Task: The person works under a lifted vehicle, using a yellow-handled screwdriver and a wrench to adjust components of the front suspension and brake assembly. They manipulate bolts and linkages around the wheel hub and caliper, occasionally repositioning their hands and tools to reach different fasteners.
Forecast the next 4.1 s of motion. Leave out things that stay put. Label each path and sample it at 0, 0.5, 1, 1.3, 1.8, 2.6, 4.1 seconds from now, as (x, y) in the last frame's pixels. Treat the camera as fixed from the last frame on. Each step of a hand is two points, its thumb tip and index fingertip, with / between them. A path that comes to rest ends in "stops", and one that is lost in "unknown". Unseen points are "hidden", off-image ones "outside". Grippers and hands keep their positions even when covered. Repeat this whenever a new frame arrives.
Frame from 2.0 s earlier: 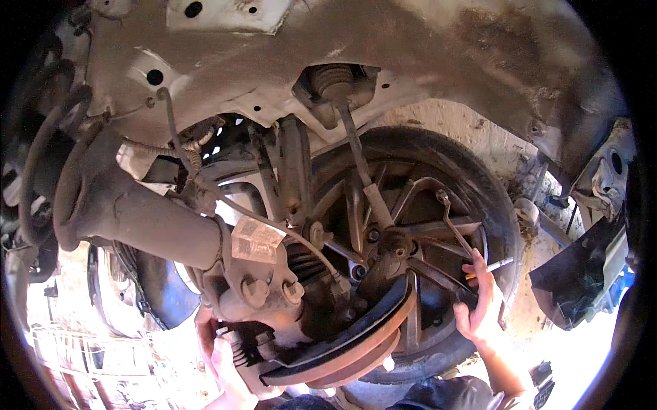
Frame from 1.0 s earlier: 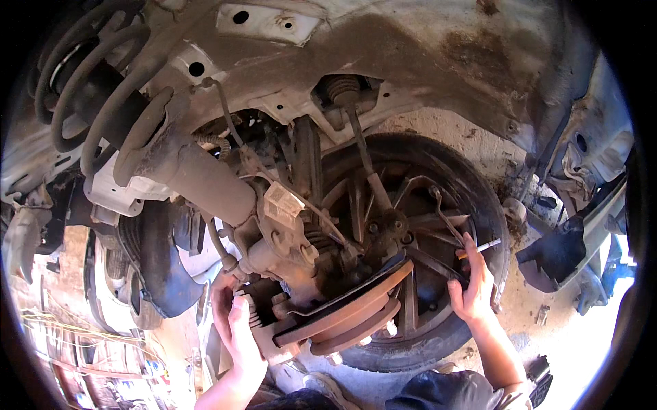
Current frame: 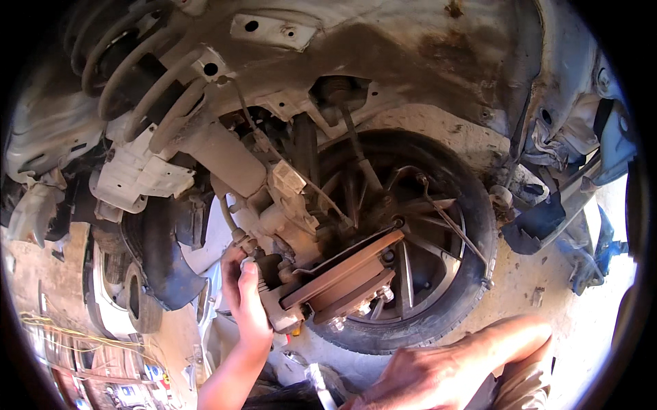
offset ring wrench: (459, 232) (459, 232) (450, 225) (444, 221) (439, 234) (432, 241) (459, 243)
cigarette: (321, 389) (290, 404) stops
brake disc and caliper assembly: (318, 282) (319, 276) (315, 279) (314, 280) (315, 279) (313, 284) (334, 281)
left hand: (247, 265)/(245, 245) (247, 258)/(246, 242) (240, 263)/(242, 244) (236, 265)/(241, 246) (239, 268)/(241, 248) (219, 271)/(236, 246) (243, 269)/(264, 257)
right hand: outside outside (462, 232)/(460, 205) (454, 230)/(454, 221) (448, 241)/(443, 248) (439, 257)/(444, 241) (463, 250)/(469, 239)

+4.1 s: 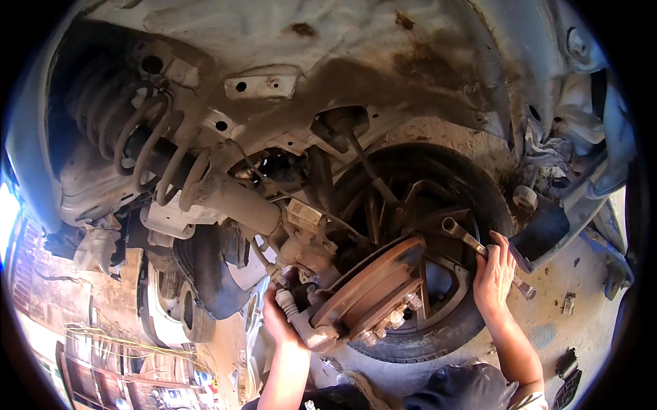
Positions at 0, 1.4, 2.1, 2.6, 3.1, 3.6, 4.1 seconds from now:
offset ring wrench: (483, 251) (492, 244) (490, 246) (490, 246) (495, 241) (512, 258) (291, 325)
brake disc and caliper assembly: (351, 294) (362, 294) (350, 293) (338, 296) (343, 297) (338, 289) (285, 309)
left hand: (271, 285)/(290, 275) (283, 276)/(305, 266) (271, 273)/(293, 272) (259, 268)/(283, 272) (281, 266)/(297, 262) (301, 258)/(313, 246) (253, 266)/(282, 262)
right hand: (482, 260)/(488, 249) (494, 248)/(498, 238) (495, 251)/(498, 242) (496, 252)/(500, 244) (499, 246)/(504, 235) (507, 271)/(505, 267) (293, 334)/(304, 340)

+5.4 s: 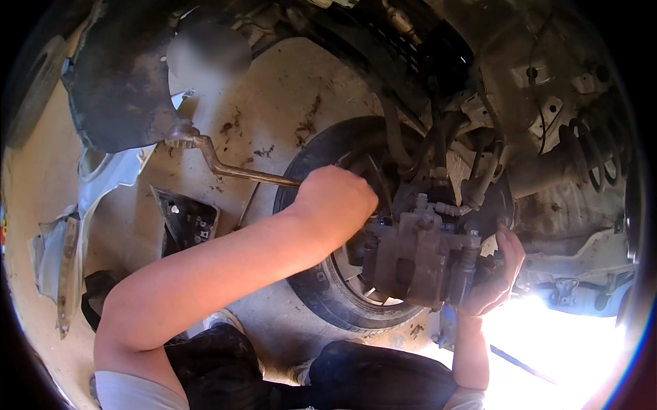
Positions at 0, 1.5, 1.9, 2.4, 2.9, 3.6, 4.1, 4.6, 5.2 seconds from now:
offset ring wrench: (282, 181) (381, 183) (314, 176) (335, 182) (250, 187) (266, 192) (266, 260) (281, 275) (281, 275)
brake disc and caliper assembly: (426, 261) (430, 263) (437, 264) (440, 266) (422, 260) (425, 263) (434, 254) (435, 261) (435, 261)
left hand: (345, 207)/(347, 207) (373, 184)/(365, 170) (421, 207)/(422, 196) (437, 213)/(436, 202) (331, 187)/(322, 179) (332, 196)/(324, 189) (250, 211)/(245, 217) (239, 231)/(229, 227) (238, 197)/(233, 195)
right hand: (506, 283)/(498, 233) (501, 282)/(495, 235) (501, 281)/(493, 234) (493, 273)/(485, 225) (498, 275)/(485, 226) (495, 276)/(485, 227) (467, 255)/(482, 227) (488, 358)/(503, 346) outside

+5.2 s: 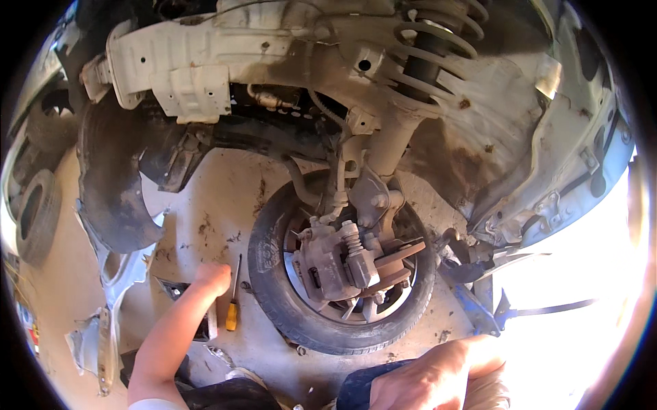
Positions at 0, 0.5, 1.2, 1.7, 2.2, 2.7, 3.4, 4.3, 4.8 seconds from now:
brake disc and caliper assembly: (351, 261) (351, 261) (365, 275) (378, 279) (382, 282) (385, 285) stops
left hand: (224, 277)/(222, 277) (233, 266)/(231, 265) (285, 225)/(272, 208) (294, 224)/(281, 207) unknown
right hand: outside (405, 234)/(432, 187) (446, 208)/(477, 183) (468, 206)/(493, 182) (480, 207)/(504, 183) (484, 210)/(507, 186) (483, 210)/(505, 188) (477, 221)/(498, 198) (476, 221)/(496, 197)

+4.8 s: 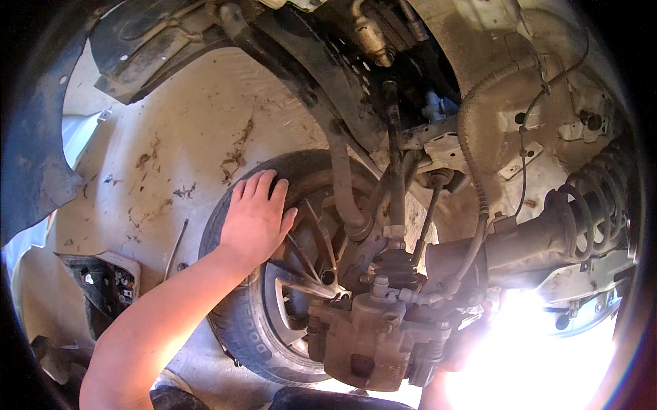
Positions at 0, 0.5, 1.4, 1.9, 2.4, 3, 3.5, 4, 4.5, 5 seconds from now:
right hand: (490, 314)/(511, 301) (470, 312)/(506, 300) (486, 317)/(516, 302) (494, 324)/(519, 304) (502, 336)/(525, 306) (502, 335)/(522, 304) (500, 322)/(514, 301) (487, 323)/(507, 298) (490, 322)/(505, 298) (472, 313)/(509, 302)

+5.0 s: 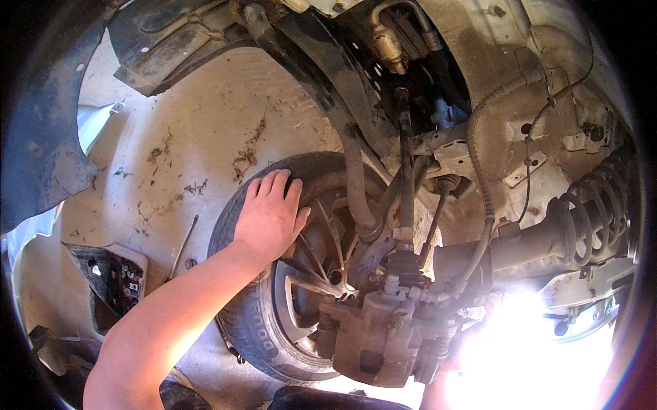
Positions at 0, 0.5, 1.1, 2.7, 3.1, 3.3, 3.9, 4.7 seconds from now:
right hand: (475, 316)/(510, 307) (492, 318)/(520, 302) (467, 309)/(516, 300) (481, 310)/(519, 304) (493, 317)/(517, 303) (493, 317)/(517, 303) (485, 314)/(508, 301) (500, 336)/(524, 303)

